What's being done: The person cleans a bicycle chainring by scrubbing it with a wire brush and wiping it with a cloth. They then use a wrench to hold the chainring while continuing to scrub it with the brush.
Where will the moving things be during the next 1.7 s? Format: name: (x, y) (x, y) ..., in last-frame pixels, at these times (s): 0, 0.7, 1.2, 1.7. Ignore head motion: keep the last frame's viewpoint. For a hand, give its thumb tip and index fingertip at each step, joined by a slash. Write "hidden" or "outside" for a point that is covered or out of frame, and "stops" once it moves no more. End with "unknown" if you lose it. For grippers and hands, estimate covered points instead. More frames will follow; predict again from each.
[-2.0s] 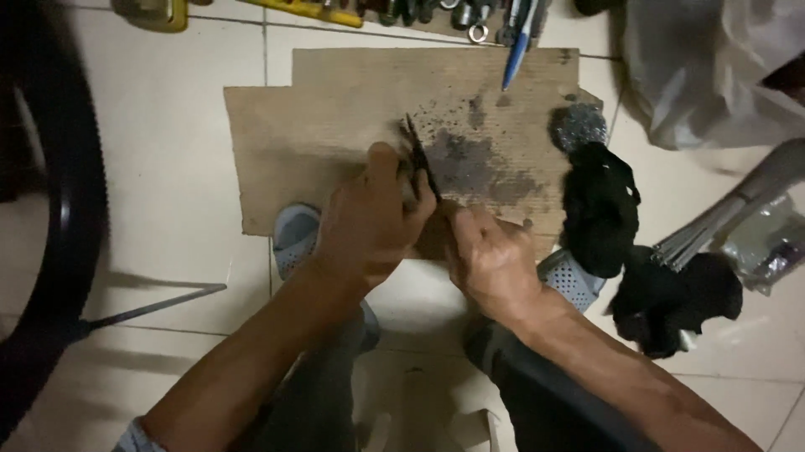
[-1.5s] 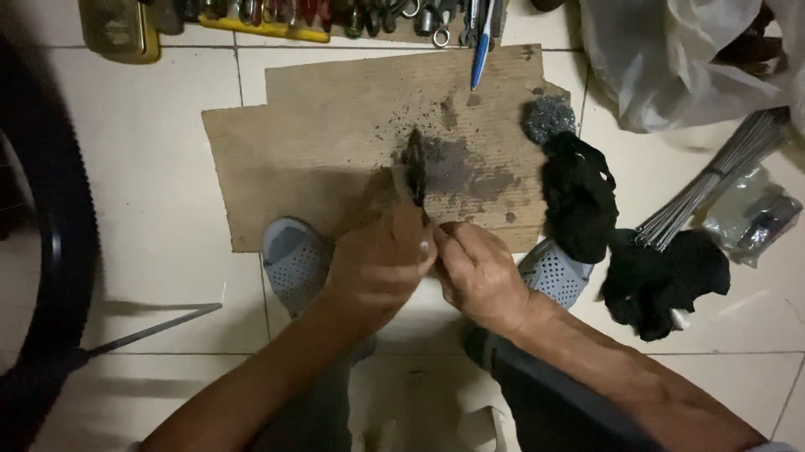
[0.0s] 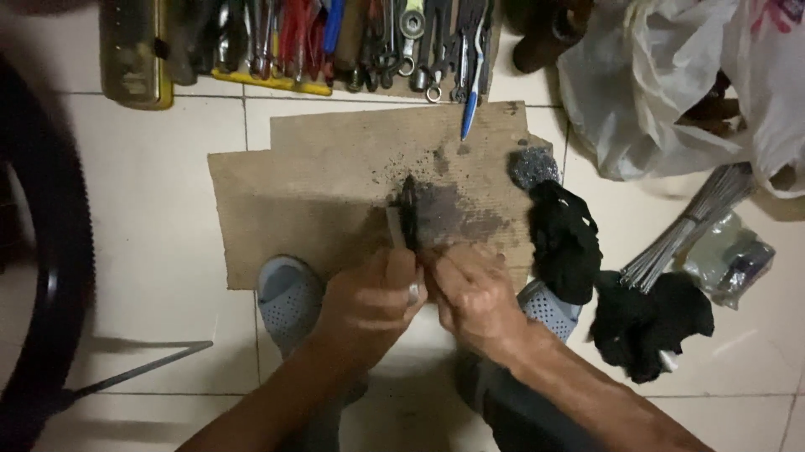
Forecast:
thin black and silver scraping tool: hidden (476, 213) (512, 186) (500, 196)
left hand: (421, 290)/(416, 271) (412, 277)/(408, 254) (414, 283)/(408, 259) (418, 279)/(405, 267)
right hand: (433, 266)/(428, 268) (501, 224)/(500, 213) (536, 211)/(532, 198) (527, 217)/(523, 208)

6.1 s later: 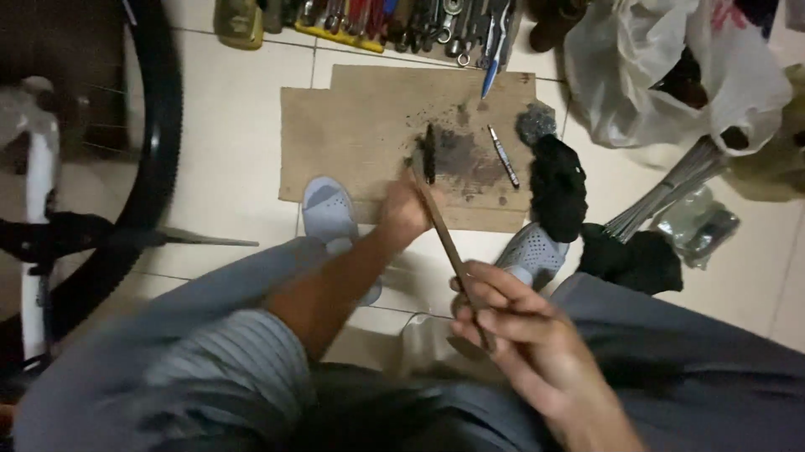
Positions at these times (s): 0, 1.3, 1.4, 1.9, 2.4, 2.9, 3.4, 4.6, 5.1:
bicycle chainring with silver crank arm: (425, 158) (440, 162) stops
wire brush with long brown handle: (450, 251) (468, 209) (468, 210) (467, 201) (468, 201) (466, 201) (468, 195) (474, 206) (474, 209)
left hand: (414, 177)/(416, 177) (446, 196)/(456, 217) (454, 200)/(456, 222) (465, 204)/(464, 226) (466, 197)/(464, 221) (450, 204)/(462, 219) (467, 200)/(467, 222) stops
right hand: (488, 323)/(470, 271) (485, 252)/(481, 218) (483, 255)/(481, 219) (481, 248)/(479, 215) (478, 251)/(480, 213) (484, 237)/(471, 211) (477, 244)/(477, 208) (481, 229)/(476, 207) (480, 232)/(472, 208)

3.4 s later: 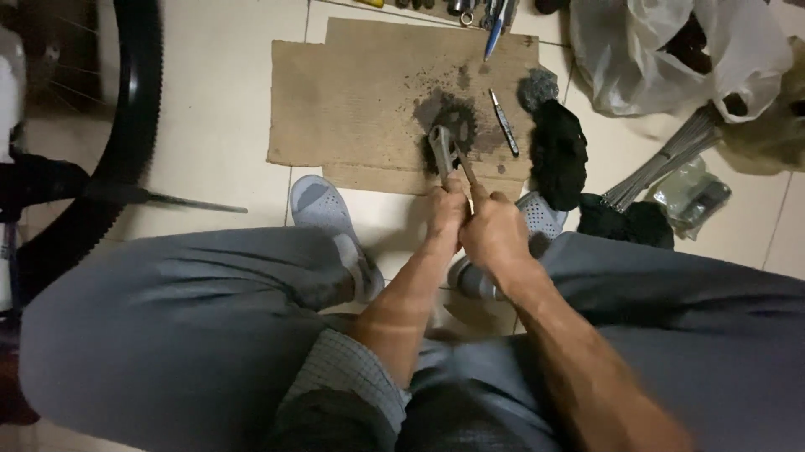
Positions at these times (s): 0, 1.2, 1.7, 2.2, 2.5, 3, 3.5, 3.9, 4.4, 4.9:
left hand: (464, 174)/(461, 197) (471, 169)/(462, 190) (472, 172)/(463, 194) (471, 167)/(464, 189) (464, 171)/(457, 195) (474, 169)/(460, 195) (471, 169)/(467, 197) (467, 175)/(464, 199) (468, 170)/(469, 205) (481, 166)/(469, 206)
right hand: (474, 220)/(475, 183) (479, 204)/(475, 181) (479, 208)/(472, 183) (481, 202)/(476, 175) (476, 206)/(468, 184) (470, 207)/(473, 182) (477, 215)/(472, 182) (473, 216)/(468, 184) (469, 211)/(472, 180) (485, 202)/(488, 176)

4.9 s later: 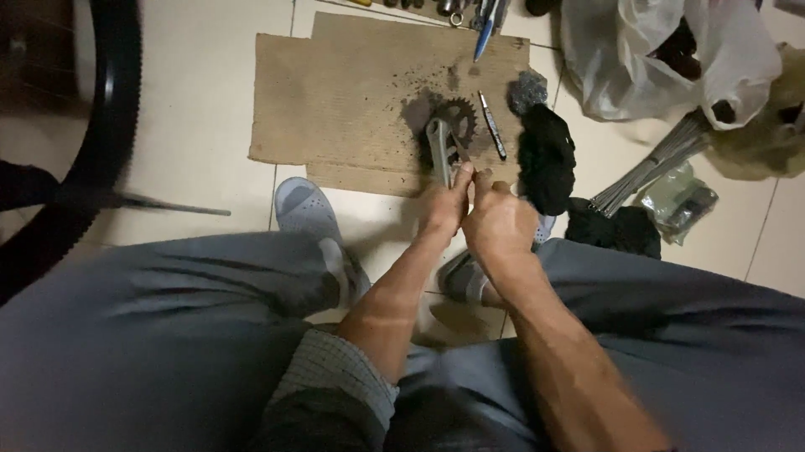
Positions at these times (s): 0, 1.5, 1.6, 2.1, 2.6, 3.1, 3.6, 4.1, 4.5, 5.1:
wire brush with long brown handle: (465, 161) (463, 166) (465, 163) (463, 163) (462, 167) (463, 188) (459, 166) (461, 160) (458, 164) (460, 173)
right hand: (479, 204)/(481, 177) (478, 210)/(475, 184) (479, 209)/(477, 183) (477, 214)/(475, 195) (471, 216)/(472, 195) (470, 217)/(468, 192) (471, 212)/(468, 188) (471, 209)/(470, 192) (469, 213)/(470, 194) (470, 217)/(468, 191)

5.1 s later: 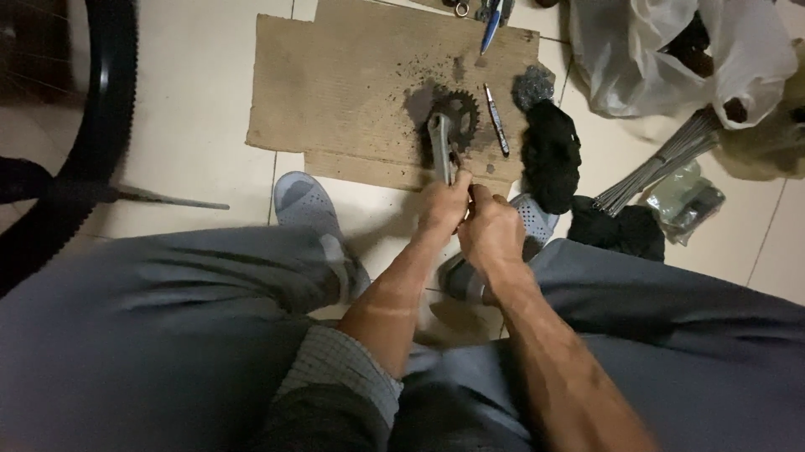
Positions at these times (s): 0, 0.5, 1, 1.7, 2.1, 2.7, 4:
bicycle chainring with silver crank arm: (447, 123) (439, 126) (443, 124) (424, 127) (421, 122) stops
wire brush with long brown handle: (463, 173) (458, 179) (460, 166) (449, 186) (442, 175) stops
left hand: (469, 175)/(461, 208) (463, 173)/(459, 206) (467, 171)/(460, 204) (408, 155)/(426, 178) (399, 148)/(422, 169) (405, 146)/(426, 167) (410, 153)/(433, 169)
right hand: (473, 218)/(471, 191) (474, 208)/(467, 185) (470, 214)/(467, 186) (465, 211)/(459, 195) (454, 198)/(449, 186) (455, 198)/(450, 182) (455, 215)/(445, 188)

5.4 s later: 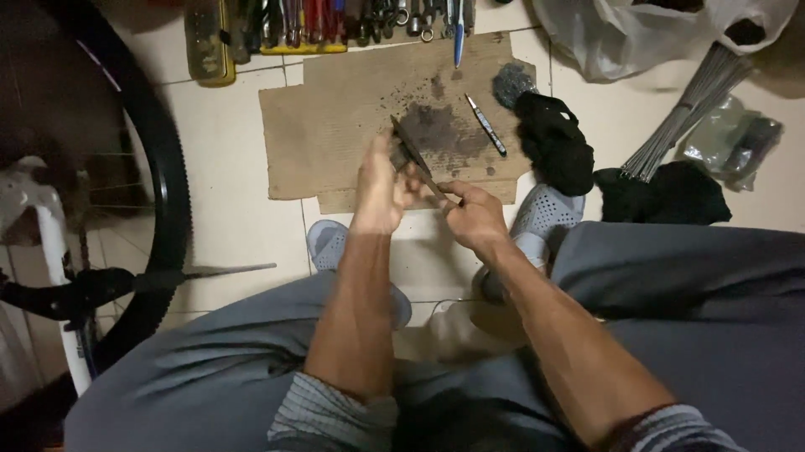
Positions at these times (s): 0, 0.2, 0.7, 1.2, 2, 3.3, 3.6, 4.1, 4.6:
left hand: (387, 127)/(392, 154) (416, 126)/(380, 133) (391, 121)/(391, 138) (383, 127)/(387, 143) (371, 119)/(382, 133) (378, 108)/(385, 124) (379, 109)/(390, 125) (380, 111)/(390, 126) (385, 109)/(394, 126)

